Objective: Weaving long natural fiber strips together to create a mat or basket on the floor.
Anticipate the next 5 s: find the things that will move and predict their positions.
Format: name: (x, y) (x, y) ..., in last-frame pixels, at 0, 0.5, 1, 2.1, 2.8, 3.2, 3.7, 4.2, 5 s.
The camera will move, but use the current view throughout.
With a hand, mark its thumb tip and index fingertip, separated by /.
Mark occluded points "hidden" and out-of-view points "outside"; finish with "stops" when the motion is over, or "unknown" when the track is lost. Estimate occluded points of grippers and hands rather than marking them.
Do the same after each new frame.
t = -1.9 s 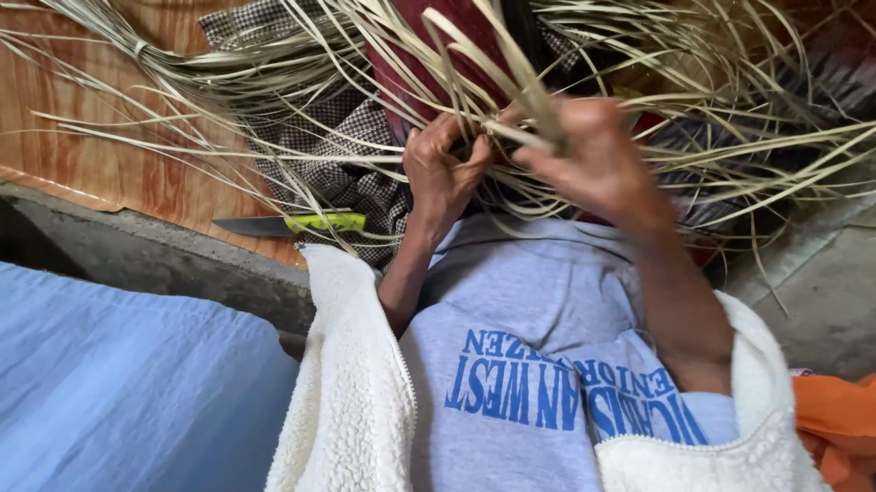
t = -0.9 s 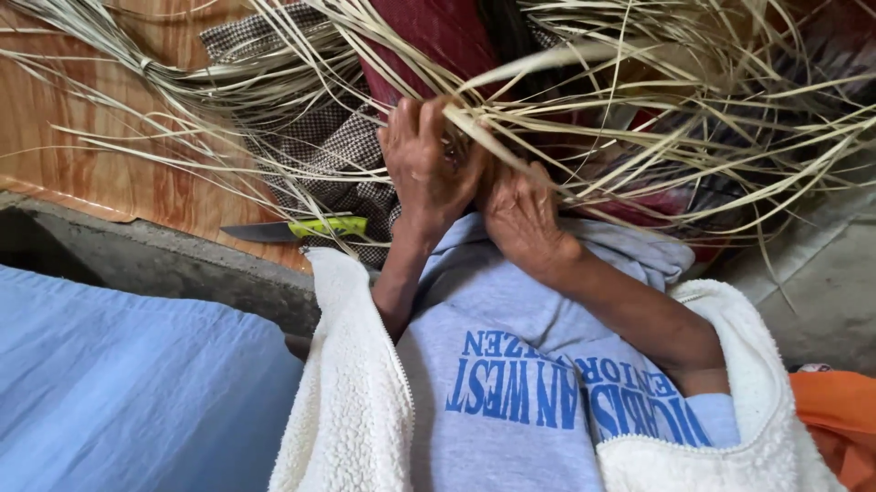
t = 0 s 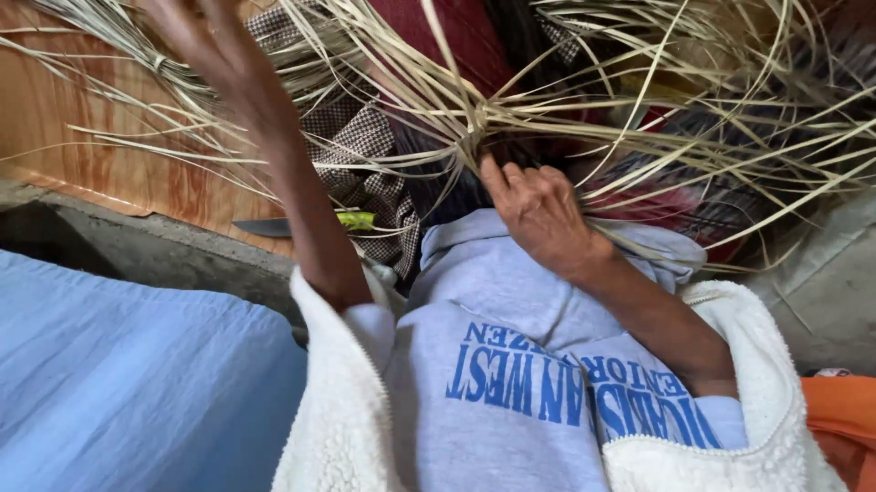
partly woven bunch of pale fiber strips: (474, 131) (462, 123) (467, 125) (464, 122) (460, 122) (460, 122) (454, 124) (449, 124) (460, 133)
left hand: (315, 52)/(296, 30) (450, 136)/(449, 140) (451, 135)/(452, 144) (475, 130)/(469, 129) (476, 141)/(467, 132) (476, 142)/(465, 140) (453, 147)/(455, 137) (464, 143)/(459, 140) (452, 151)/(441, 154)
right hand: (506, 180)/(482, 152) (485, 189)/(498, 155) (476, 153)/(484, 145) (480, 146)/(486, 136) (456, 114)/(460, 104) (454, 105)/(458, 95) (471, 122)/(466, 115) (451, 118)/(453, 111) (473, 167)/(502, 151)

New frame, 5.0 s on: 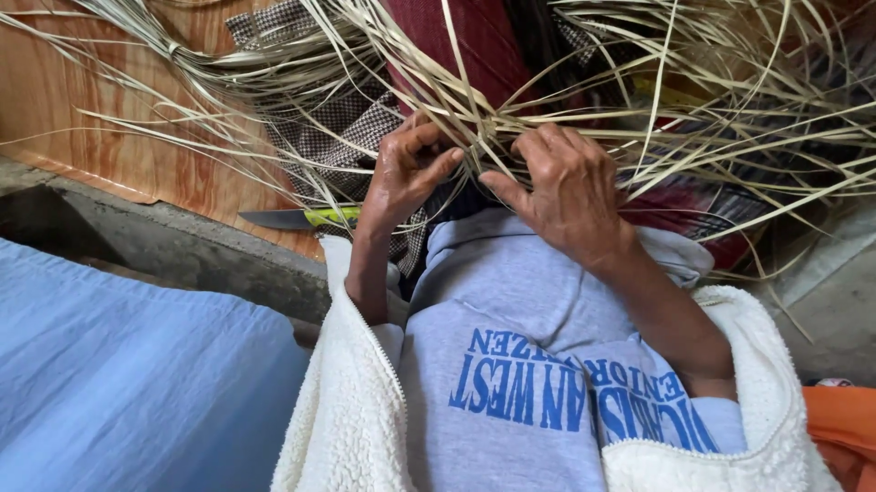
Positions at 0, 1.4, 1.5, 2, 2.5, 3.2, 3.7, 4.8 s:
partly woven bunch of pale fiber strips: (479, 137) (480, 130) (481, 130) (482, 132) (477, 131) (452, 122) (472, 120) (483, 138)
left hand: (471, 155)/(459, 158) (464, 145)/(451, 145) (463, 145)/(452, 150) (488, 149)/(477, 150) (482, 140)/(478, 146) (440, 134)/(441, 137) (459, 132)/(459, 135) (439, 164)/(416, 152)
right hand: (491, 171)/(521, 156) (480, 186)/(497, 169) (478, 188)/(495, 170) (481, 194)/(492, 173) (486, 194)/(498, 173) (574, 135)/(567, 132) (803, 330)/(855, 258) (812, 123)/(819, 107)

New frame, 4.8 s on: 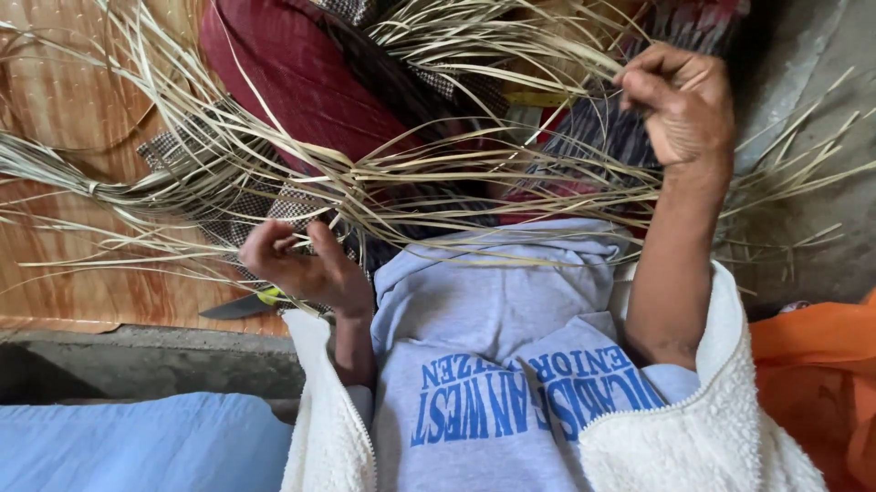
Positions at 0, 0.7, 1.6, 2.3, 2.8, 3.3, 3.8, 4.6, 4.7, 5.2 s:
single long pale fiber strip: (602, 66) (518, 161) (499, 138) (568, 87) (461, 171) (396, 182) (394, 202) (409, 164) (415, 160) (393, 144)
left hand: (320, 221)/(289, 219) (532, 239)/(537, 236) (153, 225)/(174, 235) (432, 275)/(437, 270) (487, 238)/(464, 149) (314, 164)/(369, 176) (202, 227)/(261, 216) (194, 174)/(210, 162) (197, 173)/(214, 160) (177, 182)/(191, 174)
right hand: (632, 81)/(631, 66) (557, 104)/(544, 102) (808, 44)/(816, 36) (550, 110)/(537, 110) (458, 205)/(451, 196) (527, 220)/(506, 214) (546, 185)/(511, 185) (683, 131)/(669, 124) (700, 127)/(696, 114) (657, 125)/(646, 120)

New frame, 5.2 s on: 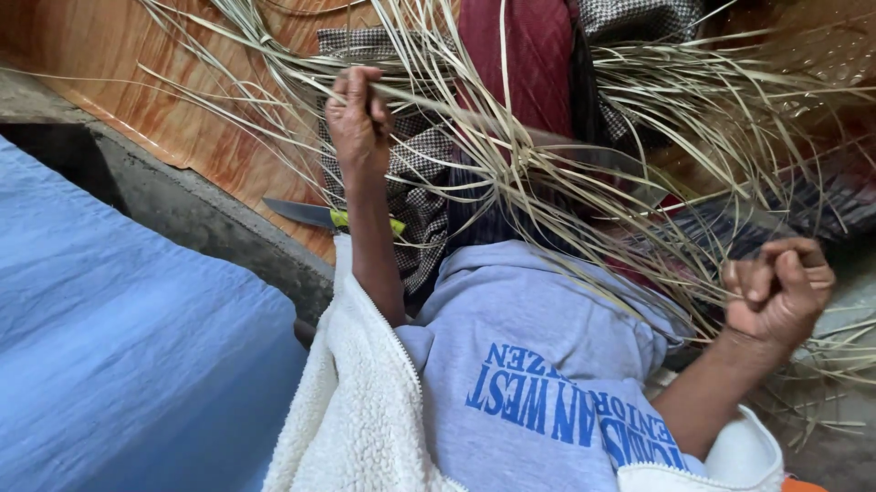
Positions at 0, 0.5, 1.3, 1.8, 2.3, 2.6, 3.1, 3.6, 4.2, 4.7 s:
partly woven bunch of pale fiber strips: (523, 153) (523, 153) (523, 153) (523, 153) (523, 153) (523, 153) (523, 153) (504, 163) stops
single long pale fiber strip: (568, 153) (561, 165) (542, 169) (460, 153) (475, 159) (469, 151) (496, 145) hidden hidden hidden
left hand: (357, 74)/(372, 75) (339, 76)/(352, 78) (342, 83)/(339, 79) (502, 191)/(501, 157) (491, 163)/(498, 133) (482, 149)/(495, 147) (437, 125)/(459, 116) (487, 165)/(482, 159) (495, 167)/(494, 169) (500, 172)/(495, 178)
right hand: (791, 262)/(781, 253) (771, 272)/(765, 278) (610, 255)/(605, 249) (488, 182)/(483, 185) (487, 196)/(486, 198) (487, 190)/(485, 189) (529, 156)/(528, 157) (508, 168)/(507, 169) (511, 166)/(517, 163) (511, 169)/(518, 164)

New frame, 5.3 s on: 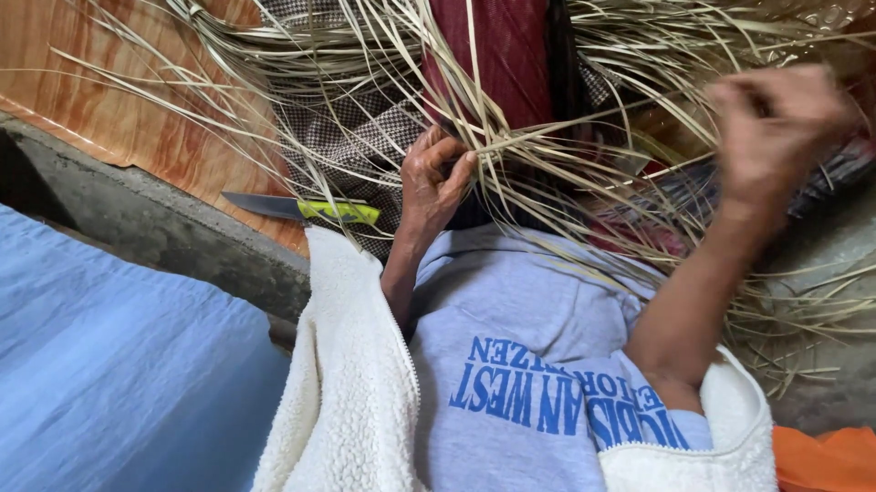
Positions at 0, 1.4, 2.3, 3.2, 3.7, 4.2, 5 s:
partly woven bunch of pale fiber strips: (490, 145) (495, 149) (496, 146) (515, 152) (525, 153) (529, 152) (532, 156)
left hand: (477, 154)/(470, 164) (485, 159)/(474, 168) (495, 168)/(487, 174) (498, 163)/(495, 169) (504, 168)/(502, 173) (509, 166)/(499, 172) (510, 162)/(504, 171)
right hand: (719, 81)/(730, 79) (507, 143)/(519, 140) (489, 157)/(494, 147) (500, 208)/(511, 211) (496, 221)/(510, 219) (533, 212)/(529, 217) (509, 200)/(506, 201)

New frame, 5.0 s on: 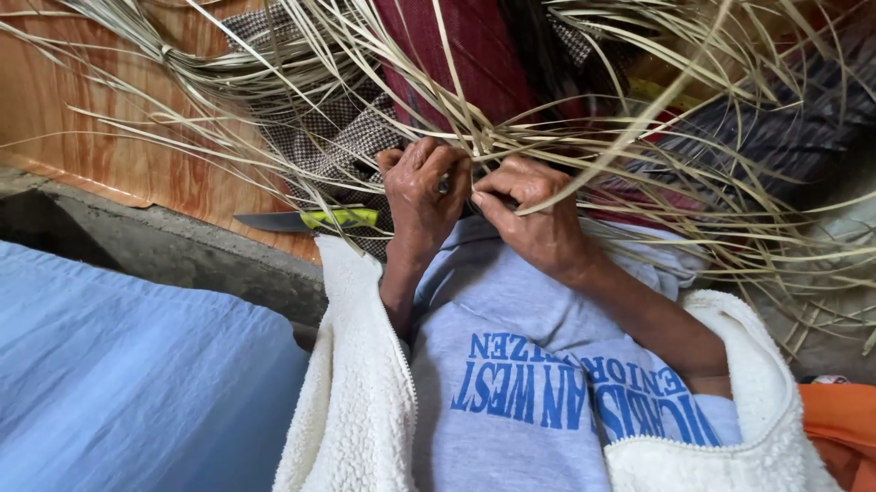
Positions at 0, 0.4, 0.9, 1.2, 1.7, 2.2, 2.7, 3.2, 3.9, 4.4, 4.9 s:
left hand: (470, 153)/(465, 163) (469, 150)/(467, 157) (476, 162)/(470, 161) (478, 161)/(478, 165) (477, 162)/(466, 173) (478, 161)/(475, 166) (478, 159)/(469, 164) (490, 165)/(475, 177) (483, 168)/(485, 159) (481, 176)/(479, 167) (491, 162)/(477, 177)
right hand: (477, 190)/(474, 192) (483, 188)/(474, 186) (477, 191)/(466, 155) (486, 157)/(489, 154) (475, 170)/(485, 166) (499, 201)/(500, 203) (495, 188)/(501, 180) (498, 163)/(497, 163) (483, 140)/(485, 123) (469, 154)/(463, 141) (482, 174)/(487, 169)

